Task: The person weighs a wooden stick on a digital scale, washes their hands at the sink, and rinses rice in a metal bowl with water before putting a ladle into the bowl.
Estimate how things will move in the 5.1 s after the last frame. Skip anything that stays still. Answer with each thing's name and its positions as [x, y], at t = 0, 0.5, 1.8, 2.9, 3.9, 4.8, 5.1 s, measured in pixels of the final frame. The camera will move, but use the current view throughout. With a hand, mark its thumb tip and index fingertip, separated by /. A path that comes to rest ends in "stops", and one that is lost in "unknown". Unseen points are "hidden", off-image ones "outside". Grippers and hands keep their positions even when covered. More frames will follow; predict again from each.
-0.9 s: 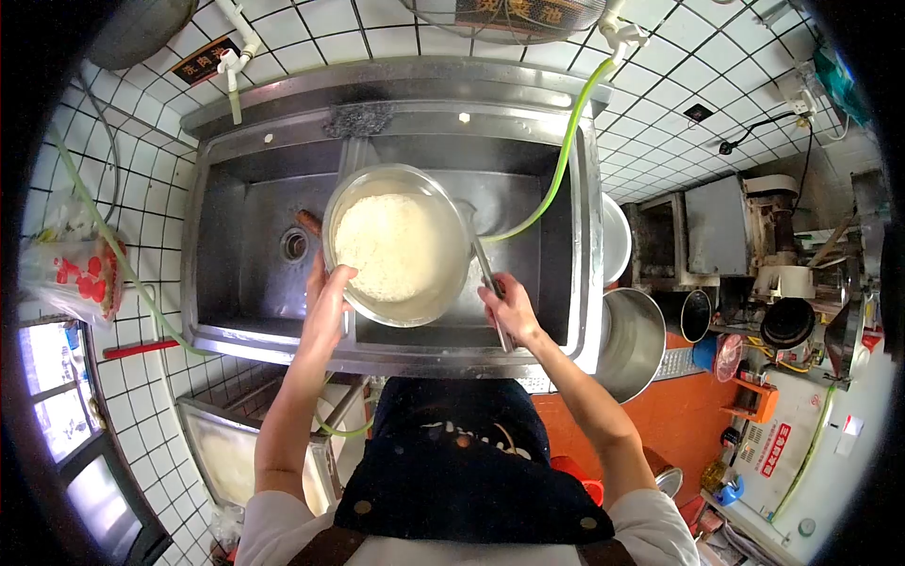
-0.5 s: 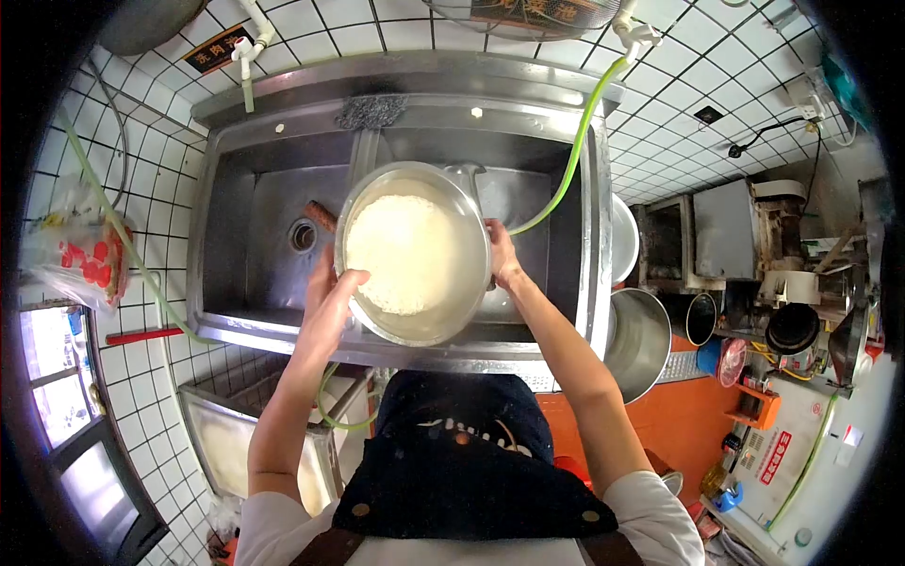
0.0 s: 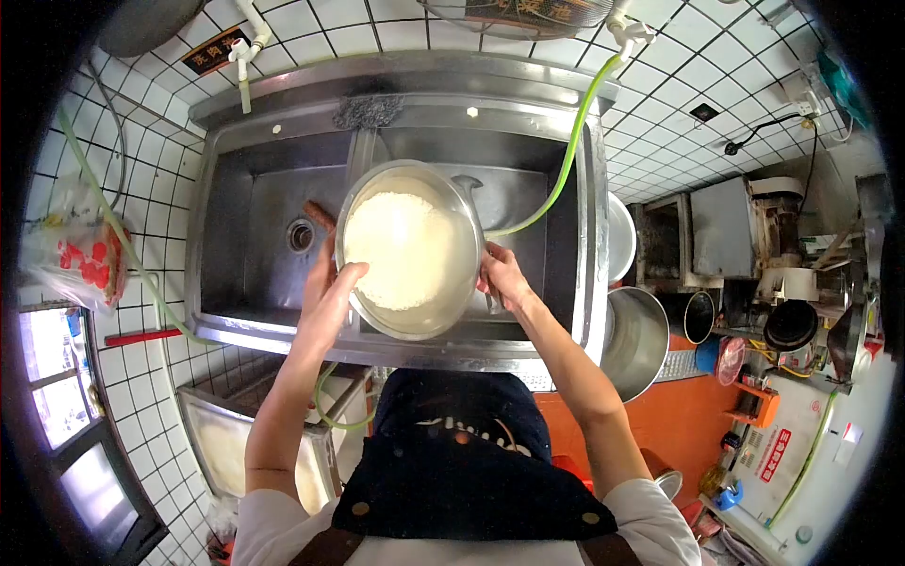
metal bowl of rice: [409, 250] [413, 251] [404, 257] [368, 267] [239, 176] [224, 170] [225, 172]
metal ladle: [479, 226] [486, 235] [474, 238] [472, 225] [185, 51] [197, 46] [201, 44]
left hand: [362, 265]/[349, 229] [368, 260]/[350, 224] [363, 265]/[337, 228] [308, 296]/[316, 282] [229, 214]/[231, 205] [216, 205]/[216, 199] [218, 206]/[216, 202]
right hand: [474, 249]/[470, 257] [482, 250]/[477, 257] [469, 257]/[465, 260] [477, 264]/[480, 254] [216, 60]/[233, 52] [227, 54]/[244, 46] [235, 52]/[245, 45]

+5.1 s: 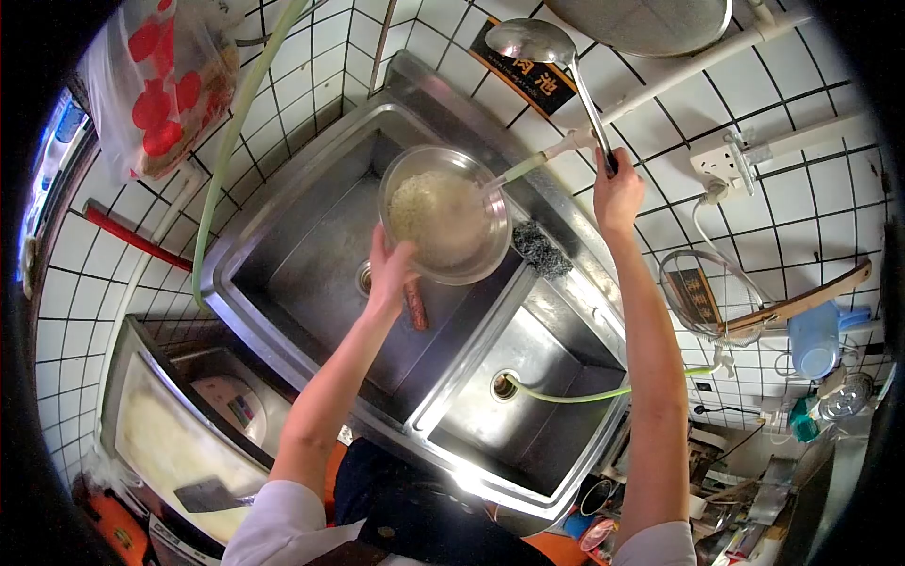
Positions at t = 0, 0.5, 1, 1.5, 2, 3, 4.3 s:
metal bowl of rice: [445, 215] [448, 221] [444, 226] [440, 224] [434, 226] [562, 455] outside
metal ladle: [580, 85] [578, 87] [578, 87] [576, 86] [577, 86] [570, 529] outside
left hand: [412, 245]/[392, 219] [416, 248]/[391, 223] [411, 252]/[392, 228] [405, 256]/[398, 232] [399, 257]/[389, 232] [519, 469]/[520, 457] outside
right hand: [598, 154]/[608, 162] [599, 154]/[609, 162] [598, 157]/[608, 161] [598, 158]/[607, 160] [597, 155]/[607, 160] [567, 552]/[582, 545] outside

